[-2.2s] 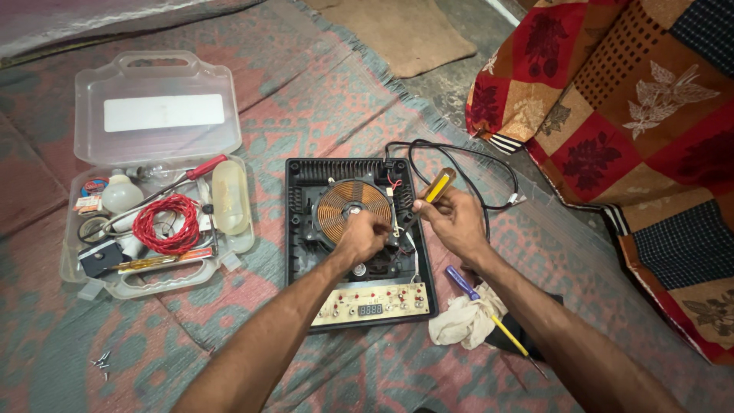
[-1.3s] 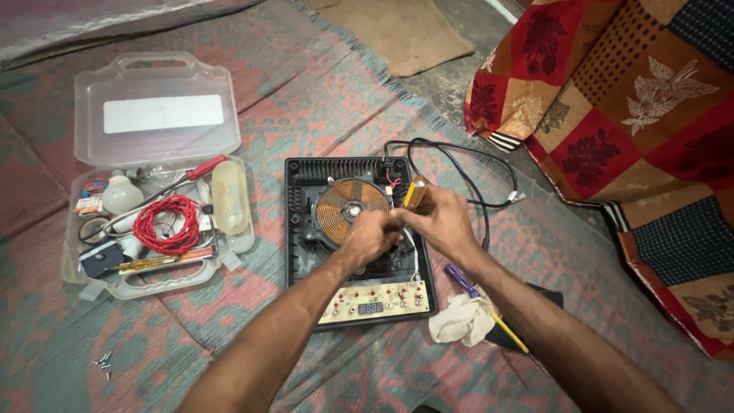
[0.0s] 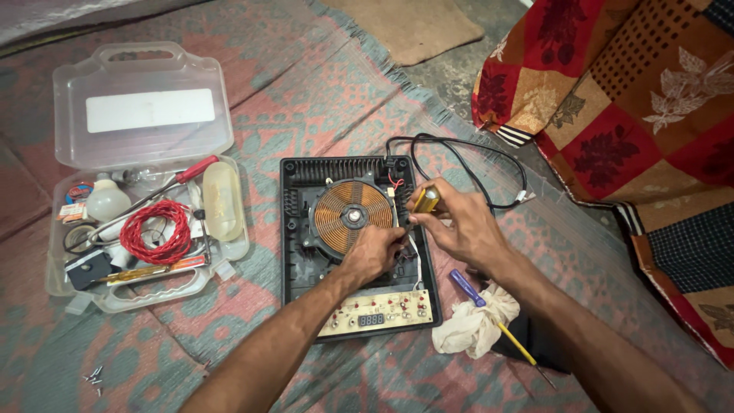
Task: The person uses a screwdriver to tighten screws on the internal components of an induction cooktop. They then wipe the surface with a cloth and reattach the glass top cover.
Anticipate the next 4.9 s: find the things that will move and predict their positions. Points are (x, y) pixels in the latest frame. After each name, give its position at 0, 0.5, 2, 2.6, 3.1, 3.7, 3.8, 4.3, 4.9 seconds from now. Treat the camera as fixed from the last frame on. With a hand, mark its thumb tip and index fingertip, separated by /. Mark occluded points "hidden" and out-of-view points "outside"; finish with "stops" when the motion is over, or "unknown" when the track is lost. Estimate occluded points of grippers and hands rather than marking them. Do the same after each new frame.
yellow-handled screwdriver: (419, 210) (424, 213) (428, 209) (429, 208) (433, 206) (418, 206) (416, 206) (426, 198) (348, 191)
left hand: (400, 245)/(402, 244) (398, 244)/(405, 244) (420, 222)/(425, 212) (417, 221)/(427, 216) (419, 220)/(431, 211) (423, 229)/(420, 219) (423, 219)/(427, 210) (424, 217)/(425, 213) (336, 243)/(341, 232)
right hand: (411, 215)/(418, 197) (412, 215)/(419, 199) (428, 214)/(428, 190) (424, 208)/(430, 188) (427, 209)/(437, 186) (424, 210)/(413, 186) (424, 210)/(413, 186) (430, 204)/(431, 181) (352, 195)/(350, 169)

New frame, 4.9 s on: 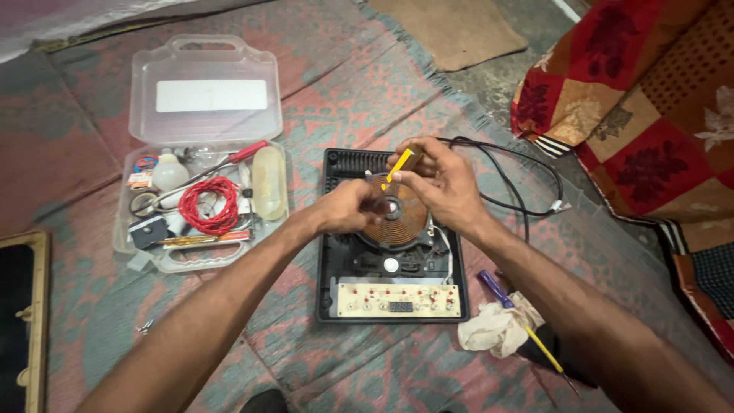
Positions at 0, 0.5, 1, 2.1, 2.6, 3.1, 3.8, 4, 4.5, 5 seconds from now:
yellow-handled screwdriver: (393, 173) (371, 176) (366, 179) (365, 186) (446, 169) (491, 214) (481, 232) (480, 230) (476, 204) (337, 175)
left hand: (375, 223)/(380, 214) (356, 215)/(367, 211) (352, 215)/(365, 213) (351, 225)/(355, 223) (411, 224)/(410, 221) (484, 260)/(480, 255) (499, 260)/(503, 257) (496, 244)/(503, 239) (466, 208)/(473, 201) (334, 165)/(338, 158)
right hand: (400, 174)/(400, 150) (377, 178)/(375, 154) (373, 179)/(370, 156) (357, 187)/(369, 164) (461, 150)/(472, 132) (492, 202)/(490, 193) (477, 228)/(477, 224) (478, 222)/(475, 218) (483, 192)/(477, 187) (342, 158)/(338, 159)

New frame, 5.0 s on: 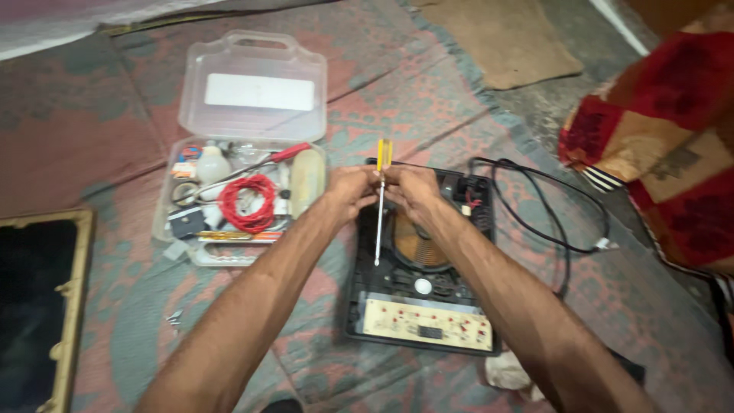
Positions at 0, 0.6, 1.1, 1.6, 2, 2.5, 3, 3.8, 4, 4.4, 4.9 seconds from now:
yellow-handled screwdriver: (382, 187) (278, 165) (281, 166) (270, 164) (277, 152) (263, 162) stops
purple-handled screwdriver with yellow shaft: (548, 351) (548, 351) (548, 351) (548, 351) (548, 351) (548, 351) (548, 351) (546, 333) (555, 307) (517, 236) (348, 184)
left hand: (378, 176)/(382, 170) (280, 160)/(280, 156) (276, 165)/(279, 160) (262, 167)/(273, 158) (281, 161)/(280, 156) (451, 204)/(458, 208) (520, 286)/(523, 294) (536, 304)/(540, 310) (541, 304)/(553, 320) (506, 217)/(527, 234) (285, 185)/(300, 180)
right hand: (388, 170)/(382, 171) (289, 162)/(284, 162) (289, 175)/(285, 173) (297, 180)/(293, 181) (328, 173)/(325, 168) (502, 219)/(484, 217) (551, 303)/(543, 296) (554, 305)/(557, 307) (576, 270)/(573, 277) (562, 223)/(558, 222) (408, 177)/(409, 167)

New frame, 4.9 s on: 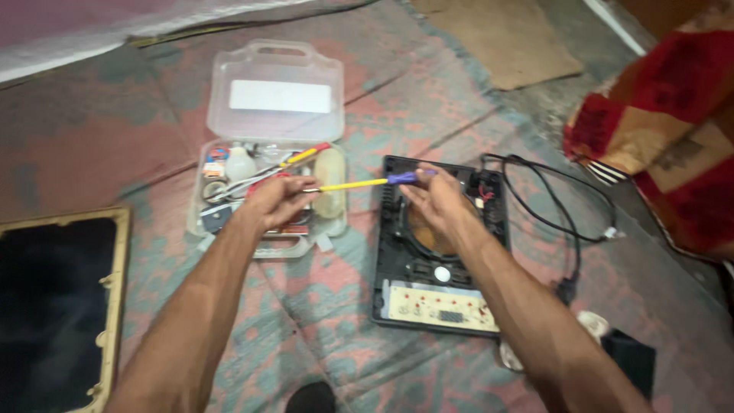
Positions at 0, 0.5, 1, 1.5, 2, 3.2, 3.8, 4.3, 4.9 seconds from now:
purple-handled screwdriver with yellow shaft: (361, 184) (274, 179) (267, 179) stops
left hand: (301, 185)/(314, 180) (211, 204)/(211, 194) (207, 182)/(198, 178) (401, 162)/(401, 154) (453, 170)/(455, 160) (457, 179)/(463, 162) stops
right hand: (419, 175)/(420, 166) (316, 164)/(321, 152) (334, 174)/(339, 152) (482, 167)/(479, 162) (478, 170)/(480, 169) (474, 169)/(480, 164) (474, 170)/(480, 166) stops

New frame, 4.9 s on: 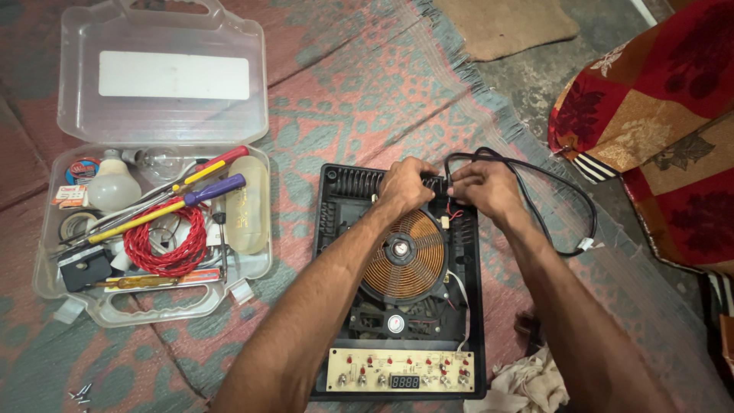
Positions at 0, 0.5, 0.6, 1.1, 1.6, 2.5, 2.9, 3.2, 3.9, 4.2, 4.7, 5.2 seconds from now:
black power cord: (529, 198) (529, 200) (531, 200) (531, 201) (530, 203) (533, 200) (530, 198) (536, 197) (532, 197) (531, 197) (527, 192) (546, 201)
left hand: (428, 195)/(435, 171) (427, 195)/(435, 170) (429, 195)/(435, 171) (428, 195)/(434, 171) (428, 197)/(433, 171) (424, 188)/(426, 165) (421, 188)/(422, 167) (437, 195)/(431, 172) (427, 195)/(432, 172) (424, 197)/(431, 172) (424, 197)/(428, 175) (430, 211)/(434, 192)
right hand: (450, 192)/(453, 179) (450, 191)/(451, 179) (451, 199)/(450, 181) (451, 196)/(452, 183) (452, 194)/(452, 182) (457, 192)/(457, 168) (445, 206)/(437, 182) (447, 196)/(441, 168) (446, 210)/(430, 173) (443, 209)/(435, 173) (446, 191)/(440, 167) (478, 194)/(493, 176)

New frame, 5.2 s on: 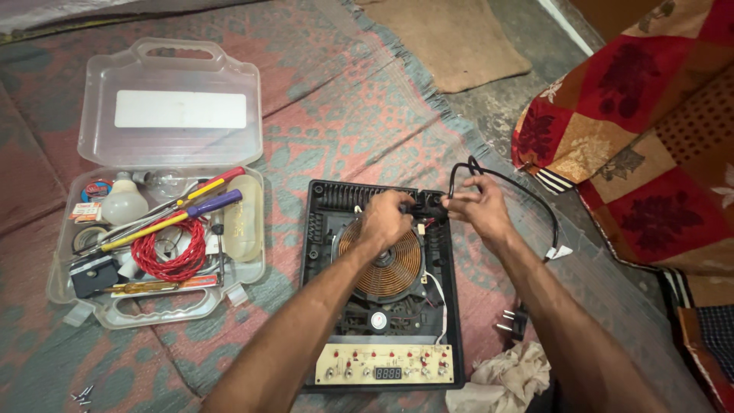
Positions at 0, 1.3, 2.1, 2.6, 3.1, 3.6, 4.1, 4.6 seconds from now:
white cloth: (502, 381) (502, 381) (502, 381) (502, 381) (505, 389) (471, 249) (414, 221) (411, 221)
left hand: (407, 218)/(410, 201) (422, 195)/(423, 196) (423, 197)/(425, 194) (420, 208)/(422, 201) (511, 387)/(502, 354) (464, 211)/(458, 205) (407, 215)/(403, 200) (413, 207)/(399, 192)
right hand: (448, 201)/(461, 184) (434, 202)/(427, 204) (439, 203)/(431, 206) (496, 322)/(486, 315) (534, 369)/(531, 335) (504, 224)/(498, 215) (412, 198)/(427, 190) (413, 196)/(422, 189)

